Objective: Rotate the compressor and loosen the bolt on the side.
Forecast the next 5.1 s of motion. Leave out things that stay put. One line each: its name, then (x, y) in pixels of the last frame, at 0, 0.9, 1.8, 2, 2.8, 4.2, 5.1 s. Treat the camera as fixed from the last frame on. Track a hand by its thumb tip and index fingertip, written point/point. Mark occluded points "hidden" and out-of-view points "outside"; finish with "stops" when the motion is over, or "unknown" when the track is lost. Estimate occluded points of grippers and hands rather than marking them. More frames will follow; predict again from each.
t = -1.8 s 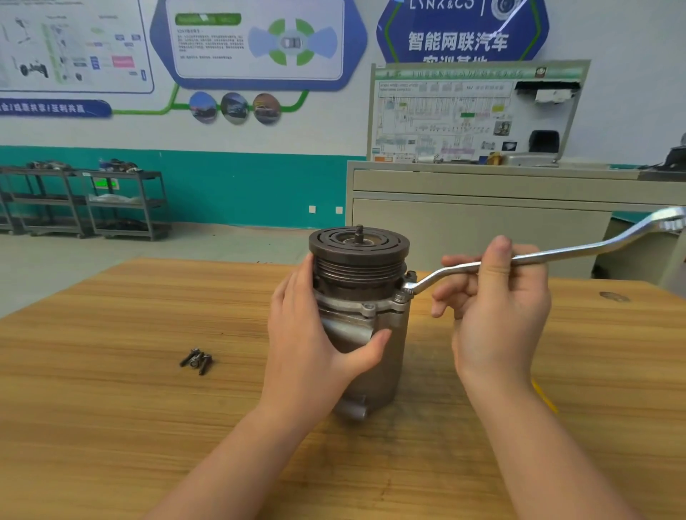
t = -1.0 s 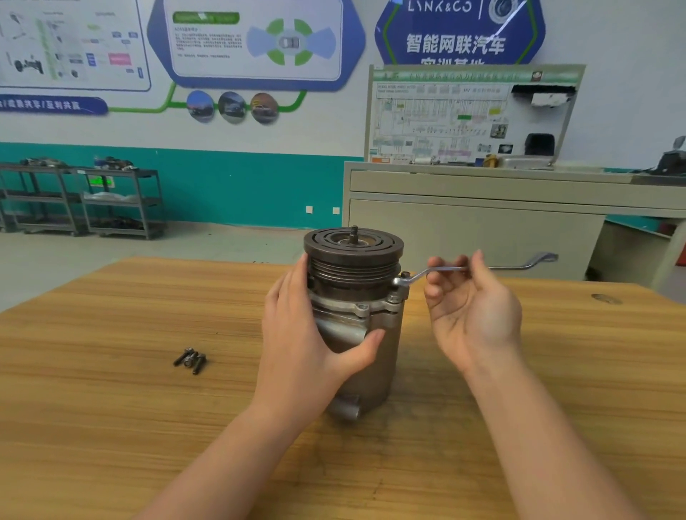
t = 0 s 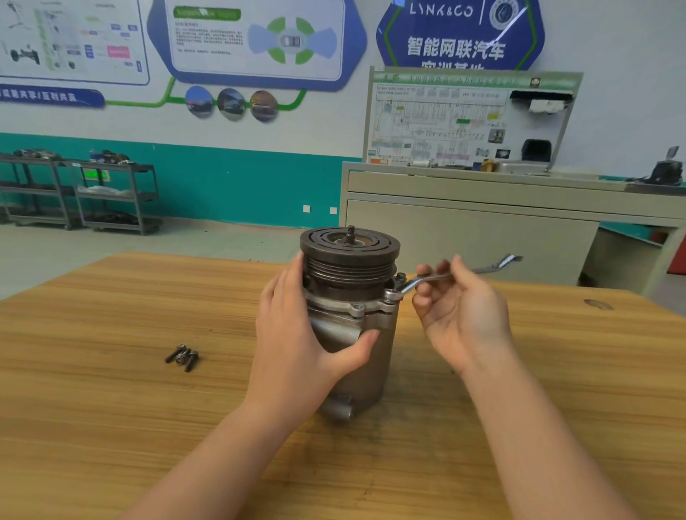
silver offset ring wrench: (456, 274) (513, 295) (503, 329) (477, 282) (476, 348) (464, 275) (472, 282)
right hand: (459, 255)/(444, 265) (493, 266)/(456, 279) (453, 282)/(423, 295) (468, 263)/(454, 270) (420, 289)/(402, 297) (467, 258)/(453, 263) (470, 264)/(456, 270)

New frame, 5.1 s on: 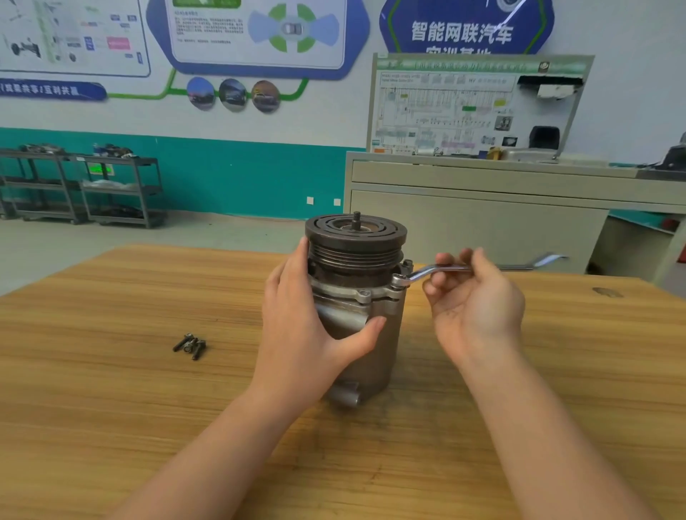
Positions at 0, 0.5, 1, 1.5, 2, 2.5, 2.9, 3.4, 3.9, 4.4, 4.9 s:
silver offset ring wrench: (480, 268) (526, 251) (498, 266) (513, 254) (496, 323) (528, 256) (516, 270) (502, 309) (521, 257) (458, 317) (490, 250)
right hand: (478, 249)/(463, 256) (493, 223)/(476, 238) (490, 247)/(469, 258) (492, 229)/(473, 240) (442, 270)/(411, 271) (521, 231)/(496, 243) (466, 238)/(454, 241) (470, 262)/(437, 274) (507, 230)/(482, 243) (408, 271)/(404, 272) (486, 233)/(466, 235)

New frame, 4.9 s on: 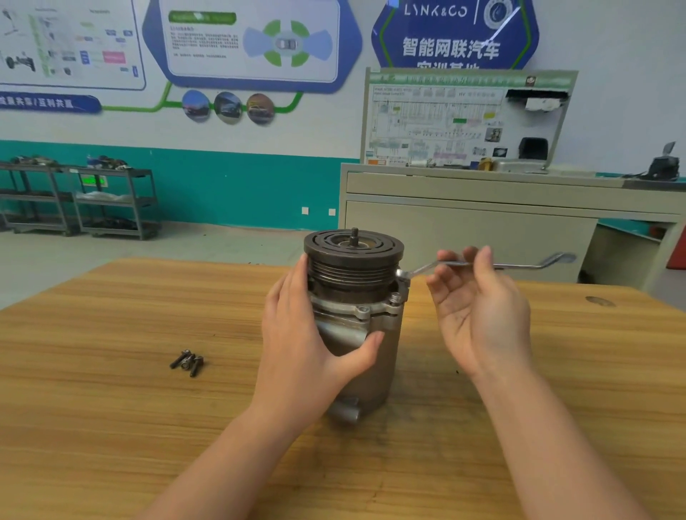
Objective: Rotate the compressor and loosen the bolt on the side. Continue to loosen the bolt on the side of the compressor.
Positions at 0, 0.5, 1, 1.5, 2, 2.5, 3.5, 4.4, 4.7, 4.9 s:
silver offset ring wrench: (486, 265) (384, 349) (497, 267) (420, 325) (465, 277) (506, 304) (449, 291) (409, 275) (504, 282) (522, 285)
short dark hex bolt: (394, 299) (394, 299) (394, 299) (394, 297) (393, 295) (397, 297) (362, 302) (198, 320) (164, 324) (178, 347)
left hand: (382, 335)/(312, 250) (383, 328)/(317, 252) (381, 336)/(313, 248) (381, 334)/(312, 253) (381, 337)/(314, 247) (384, 340)/(318, 248) (342, 325)/(306, 249) (297, 271)/(305, 277) (161, 321)/(157, 335) (168, 344)/(151, 360)
right hand: (481, 248)/(462, 250) (366, 304)/(375, 296) (494, 249)/(477, 249) (379, 295)/(379, 291) (466, 258)/(449, 262) (439, 272)/(414, 281) (418, 256)/(413, 272) (355, 278)/(344, 255) (480, 262)/(481, 248) (491, 263)/(506, 249)

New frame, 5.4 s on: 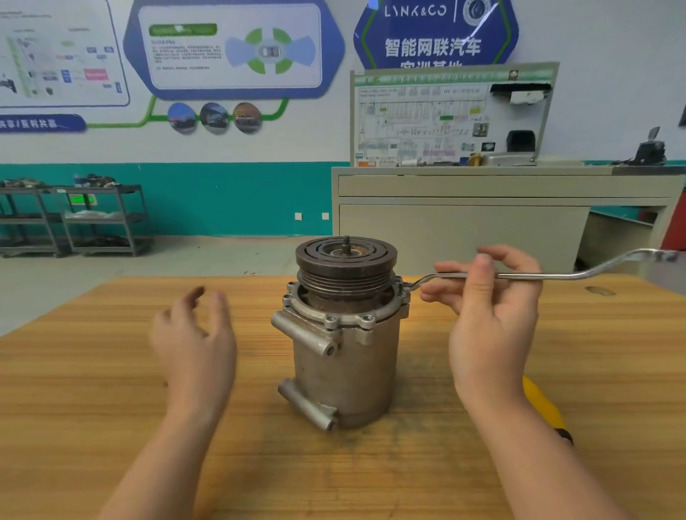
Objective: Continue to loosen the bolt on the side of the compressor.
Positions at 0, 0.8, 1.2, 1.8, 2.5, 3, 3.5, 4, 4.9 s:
silver offset ring wrench: (536, 277) (547, 319) (475, 274) (497, 289) (541, 304) (540, 267) (524, 332) (495, 269) (533, 296)
left hand: (217, 286)/(198, 286) (376, 334)/(293, 246) (351, 330)/(304, 248) (367, 334)/(290, 251) stops
right hand: (489, 252)/(486, 245) (476, 285)/(494, 274) (476, 260)/(465, 262) (443, 274)/(429, 274) (514, 277)/(492, 280) (514, 245)/(495, 255) (469, 285)/(432, 292) (488, 258)/(472, 257) (511, 271)/(474, 282)

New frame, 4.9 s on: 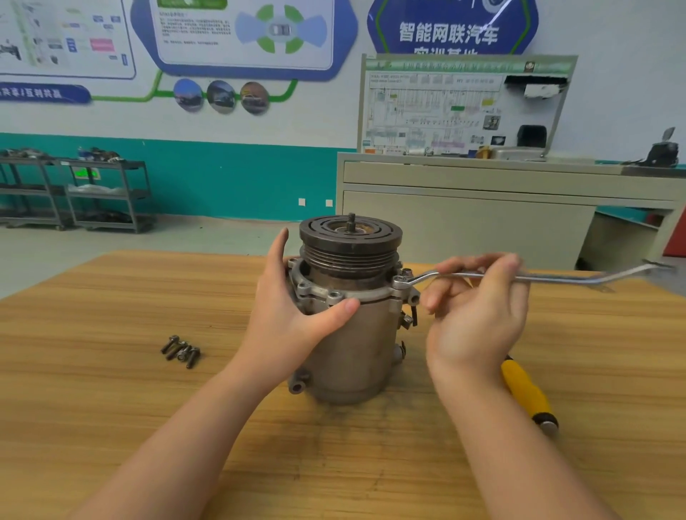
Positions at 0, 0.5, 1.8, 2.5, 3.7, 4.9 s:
silver offset ring wrench: (531, 279) (527, 248) (530, 254) (492, 250) (529, 257) (517, 256)
right hand: (511, 253)/(473, 262) (498, 232)/(480, 241) (494, 225)/(483, 244) (486, 236)/(472, 234) (513, 237)/(492, 244) (499, 237)/(483, 242)

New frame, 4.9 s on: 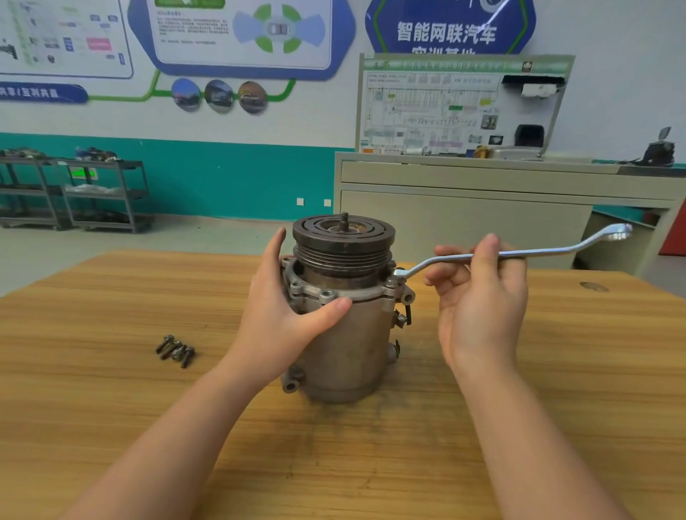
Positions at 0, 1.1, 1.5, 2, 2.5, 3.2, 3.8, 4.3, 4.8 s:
silver offset ring wrench: (509, 254) (515, 251) (476, 304) (472, 253) (521, 256) (457, 255) (504, 244) (443, 229) (497, 247)
right hand: (491, 236)/(475, 241) (500, 232)/(479, 243) (421, 263)/(404, 266) (472, 234)/(456, 240) (479, 227)/(462, 239) (460, 237)/(442, 247) (448, 225)/(435, 244) (378, 214)/(412, 262) (415, 222)/(442, 266)

